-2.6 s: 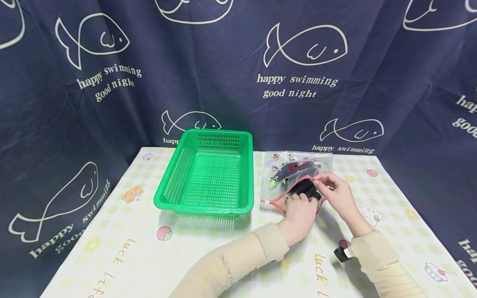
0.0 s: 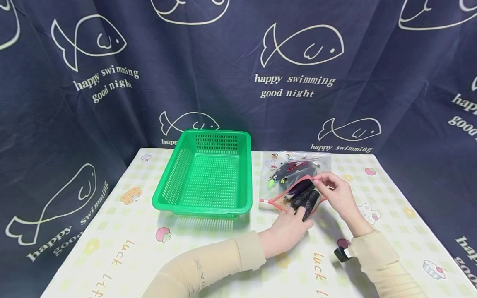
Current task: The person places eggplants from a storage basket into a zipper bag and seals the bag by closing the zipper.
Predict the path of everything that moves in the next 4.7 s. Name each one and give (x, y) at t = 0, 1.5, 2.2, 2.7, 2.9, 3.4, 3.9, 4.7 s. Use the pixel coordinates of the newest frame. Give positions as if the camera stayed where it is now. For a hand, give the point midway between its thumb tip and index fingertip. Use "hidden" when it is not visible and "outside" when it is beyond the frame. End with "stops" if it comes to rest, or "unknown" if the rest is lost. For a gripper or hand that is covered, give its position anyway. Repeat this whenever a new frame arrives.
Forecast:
dark purple eggplant: (309, 203) (309, 196) (309, 192) (309, 190) (309, 189) (308, 188) (310, 190) (322, 198)
left hand: (311, 229) (316, 215) (318, 207) (319, 202) (321, 200) (324, 195) (318, 204) (297, 207)

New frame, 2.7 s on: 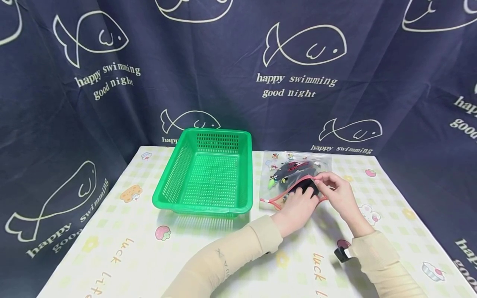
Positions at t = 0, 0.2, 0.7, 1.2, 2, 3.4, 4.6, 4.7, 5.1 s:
dark purple eggplant: (311, 190) (311, 189) (310, 188) (312, 190) (326, 199) stops
left hand: (320, 203) (322, 200) (324, 196) (319, 204) (298, 207) (279, 206) stops
right hand: (321, 181) (321, 180) (321, 181) (323, 181) (330, 183) (342, 211) (294, 203) (290, 204) (284, 204)

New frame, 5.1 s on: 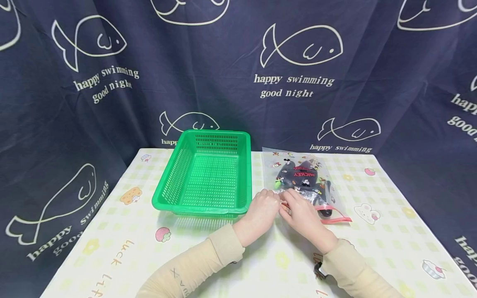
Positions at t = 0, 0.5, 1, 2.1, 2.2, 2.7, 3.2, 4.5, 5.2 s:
right hand: (283, 203) (283, 203) (284, 203) (296, 209) (297, 209) (293, 208) (291, 210) (305, 214) (313, 213)

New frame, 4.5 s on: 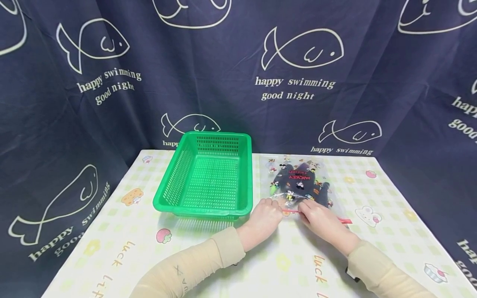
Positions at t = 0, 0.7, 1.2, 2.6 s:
right hand: (306, 215) (314, 215) (320, 215) (336, 215)

